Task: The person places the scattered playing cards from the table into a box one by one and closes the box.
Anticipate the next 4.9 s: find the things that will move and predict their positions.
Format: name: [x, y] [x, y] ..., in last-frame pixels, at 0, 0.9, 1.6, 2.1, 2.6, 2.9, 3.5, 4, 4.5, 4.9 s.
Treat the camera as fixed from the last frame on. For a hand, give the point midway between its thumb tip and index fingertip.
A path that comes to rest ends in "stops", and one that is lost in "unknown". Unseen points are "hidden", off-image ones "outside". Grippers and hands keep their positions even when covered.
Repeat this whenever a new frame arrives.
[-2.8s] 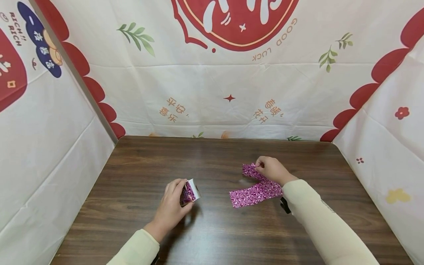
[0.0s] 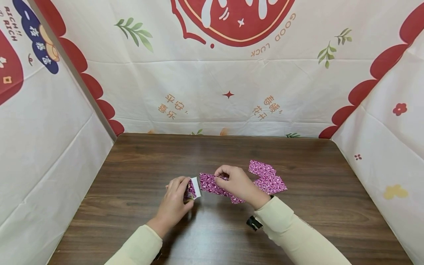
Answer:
pink patterned playing card: [214, 185] [205, 188] [204, 188] [202, 187] [201, 187] stops
right hand: [222, 179] [214, 182] [212, 182] [211, 181] [208, 179] [208, 179] [206, 179] stops

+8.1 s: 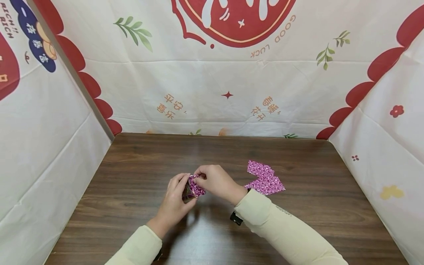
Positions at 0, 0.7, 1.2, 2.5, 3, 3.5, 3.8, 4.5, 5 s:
right hand: [201, 180] [202, 177] [206, 175] [257, 171] [271, 167] [277, 171] [274, 170] stops

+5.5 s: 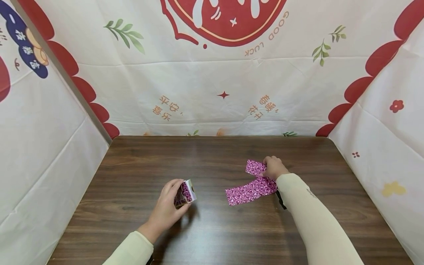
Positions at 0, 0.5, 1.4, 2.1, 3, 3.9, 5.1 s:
pink patterned playing card: [258, 169] [259, 169] [261, 170] [255, 169] [244, 179] [222, 187] [198, 193]
right hand: [269, 169] [271, 169] [274, 171] [268, 169] [255, 178] [234, 181] [212, 187]

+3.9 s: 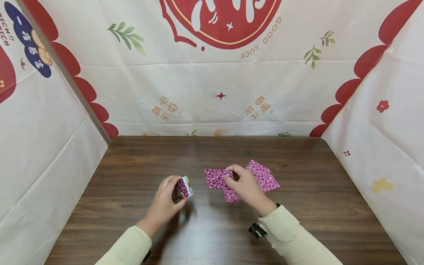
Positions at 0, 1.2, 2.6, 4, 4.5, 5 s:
pink patterned playing card: [219, 179] [197, 185] hidden [192, 185] stops
right hand: [231, 176] [210, 182] unknown

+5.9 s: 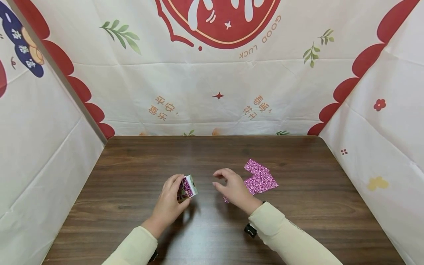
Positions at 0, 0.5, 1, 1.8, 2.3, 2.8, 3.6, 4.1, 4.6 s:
right hand: [220, 180] [242, 173] [260, 169] [269, 170] [270, 170] [269, 172] [270, 171] stops

